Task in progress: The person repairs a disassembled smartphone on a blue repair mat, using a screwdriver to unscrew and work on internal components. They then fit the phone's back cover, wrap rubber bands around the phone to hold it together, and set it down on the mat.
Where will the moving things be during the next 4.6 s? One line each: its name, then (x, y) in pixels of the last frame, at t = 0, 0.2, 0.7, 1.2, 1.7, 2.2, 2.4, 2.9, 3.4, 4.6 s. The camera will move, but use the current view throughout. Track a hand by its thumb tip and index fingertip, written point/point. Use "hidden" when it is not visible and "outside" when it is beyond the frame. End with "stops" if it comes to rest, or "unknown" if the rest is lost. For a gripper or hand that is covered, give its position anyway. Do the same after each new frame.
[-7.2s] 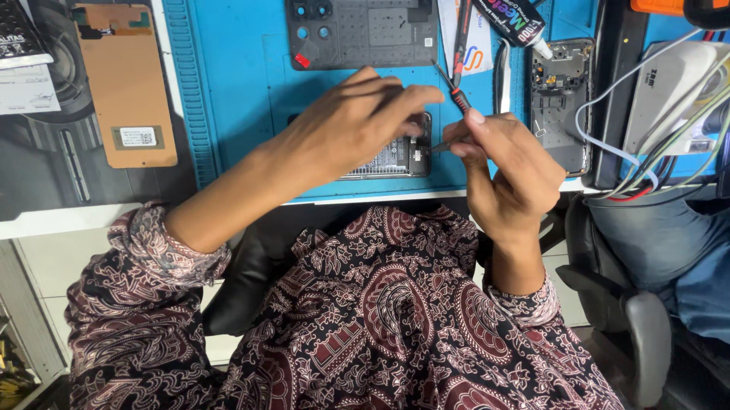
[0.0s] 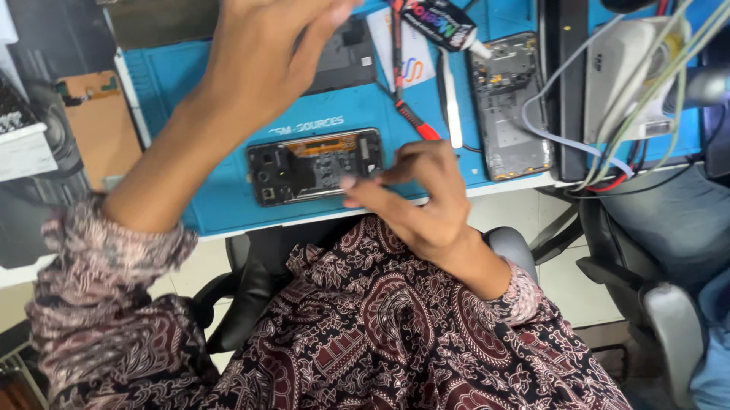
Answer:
silver screwdriver with red cap: (372, 179) (376, 169) (402, 152) (499, 135) (490, 132) (458, 182) (455, 182) (452, 184) (412, 179) (390, 176)
left hand: (313, 31)/(323, 25) (293, 102)/(301, 93) (336, 120)/(336, 113) (348, 48)/(339, 38) (351, 100)/(345, 94) (375, 182)/(377, 170) (385, 183)/(387, 171) (385, 182)/(385, 171) (360, 167)/(356, 141) (356, 57)/(357, 45)
right hand: (352, 206)/(345, 178) (376, 184)/(367, 163) (420, 148)/(409, 128) (513, 136)/(553, 109) (509, 137)/(560, 100) (489, 188)/(560, 159) (484, 193)/(549, 163) (476, 190)/(536, 164) (427, 170)/(424, 156) (381, 201)/(381, 186)

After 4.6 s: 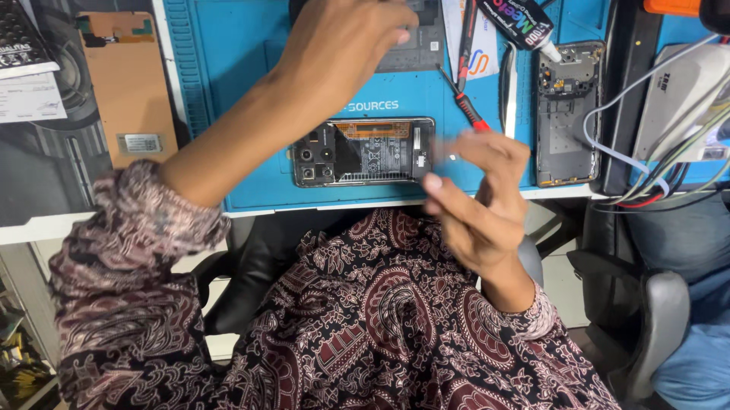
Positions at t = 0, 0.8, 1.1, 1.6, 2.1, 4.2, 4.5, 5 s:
silver screwdriver with red cap: (435, 167) (447, 175) (440, 185) (488, 179) (487, 180) (463, 195) (488, 191) (503, 254)
left hand: (404, 38)/(407, 25) (384, 16)/(388, 15) (390, 122)/(382, 112) (426, 180)/(438, 133) (438, 184)/(454, 140) (386, 39)/(408, 19) (393, 128)/(402, 80) (436, 248)/(415, 213)
right hand: (418, 193)/(427, 177) (428, 193)/(435, 178) (422, 196)/(431, 186) (502, 178)/(537, 166) (508, 175)/(536, 165) (451, 214)/(463, 204) (498, 192)/(531, 181) (571, 260)/(510, 262)

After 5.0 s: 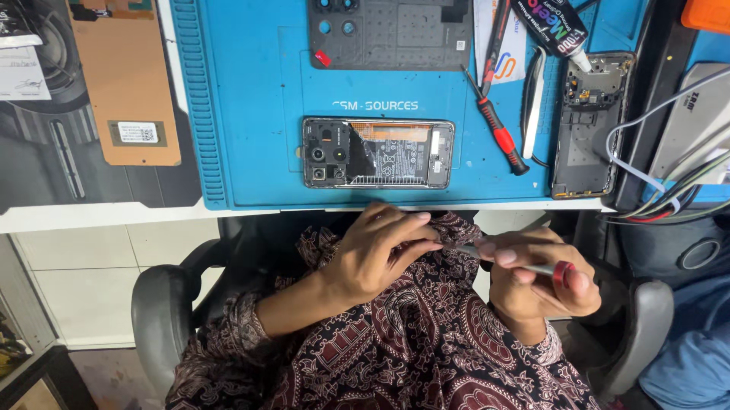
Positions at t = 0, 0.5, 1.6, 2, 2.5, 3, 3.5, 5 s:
opened smartphone with exposed battery: (378, 153) (378, 153) (378, 153) (378, 153) (386, 155) (391, 156) stops
silver screwdriver with red cap: (508, 261) (503, 264) (459, 207) (452, 127) (509, 88) (562, 91) (568, 92) (493, 127)
left hand: (438, 251)/(421, 216) (432, 251)/(421, 217) (378, 236)/(343, 189) (344, 203)/(312, 95) (349, 202)/(310, 100) (349, 208)/(317, 110) (347, 209)/(318, 116) (360, 194)/(348, 147)
right hand: (577, 272)/(514, 270) (527, 280)/(524, 258) (451, 211)/(498, 193) (454, 132)/(520, 96) (511, 82)/(611, 51) (597, 82)/(655, 69) (598, 83)/(653, 73) (506, 122)/(601, 95)

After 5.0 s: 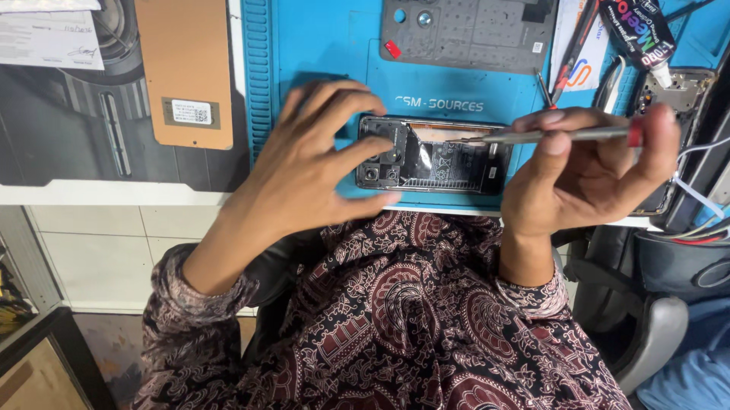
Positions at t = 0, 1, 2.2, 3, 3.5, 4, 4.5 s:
silver screwdriver with red cap: (547, 136) (446, 152) (420, 176) (570, 141) (594, 146) (564, 97) (386, 37)
left hand: (393, 192)/(385, 142) (402, 158)/(396, 143) (398, 149)/(402, 139) (395, 193)/(395, 161) (395, 212)/(383, 165) (397, 209)/(389, 154) (405, 187)/(398, 143)
right hand: (561, 132)/(674, 114) (435, 152)/(475, 125) (408, 210)/(431, 180) (605, 149)/(663, 116) (621, 151)/(681, 120) (560, 87)/(654, 50) (399, 33)/(423, 31)

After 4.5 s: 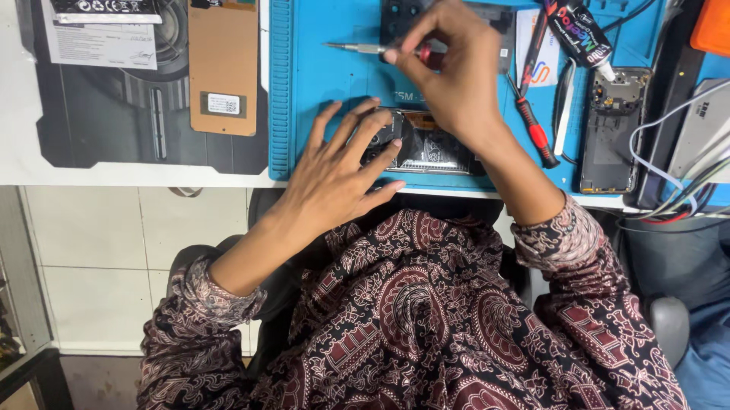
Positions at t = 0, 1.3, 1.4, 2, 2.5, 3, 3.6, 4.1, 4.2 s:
opened smartphone with exposed battery: (422, 142) (482, 129) (491, 121) (471, 126) (475, 118) (465, 111) (546, 104) (532, 119) (522, 120)
silver screwdriver with red cap: (380, 50) (381, 58) (381, 58) (381, 58) (381, 58) (381, 58) (381, 58) (345, 59) (332, 50)
left hand: (400, 186)/(392, 147) (481, 142)/(468, 83) (493, 136)/(483, 109) (479, 103)/(468, 88) (477, 96)/(466, 83) (465, 102)/(455, 73) (373, 80)/(359, 30) (325, 68)/(330, 58) (309, 58)/(312, 50)
right hand: (390, 52)/(409, 48) (496, 136)/(515, 117) (499, 132)/(521, 116) (490, 126)/(495, 123) (491, 115)/(494, 116) (478, 113)/(482, 102) (570, 101)/(563, 98) (558, 117)/(558, 106) (549, 121)/(548, 110)

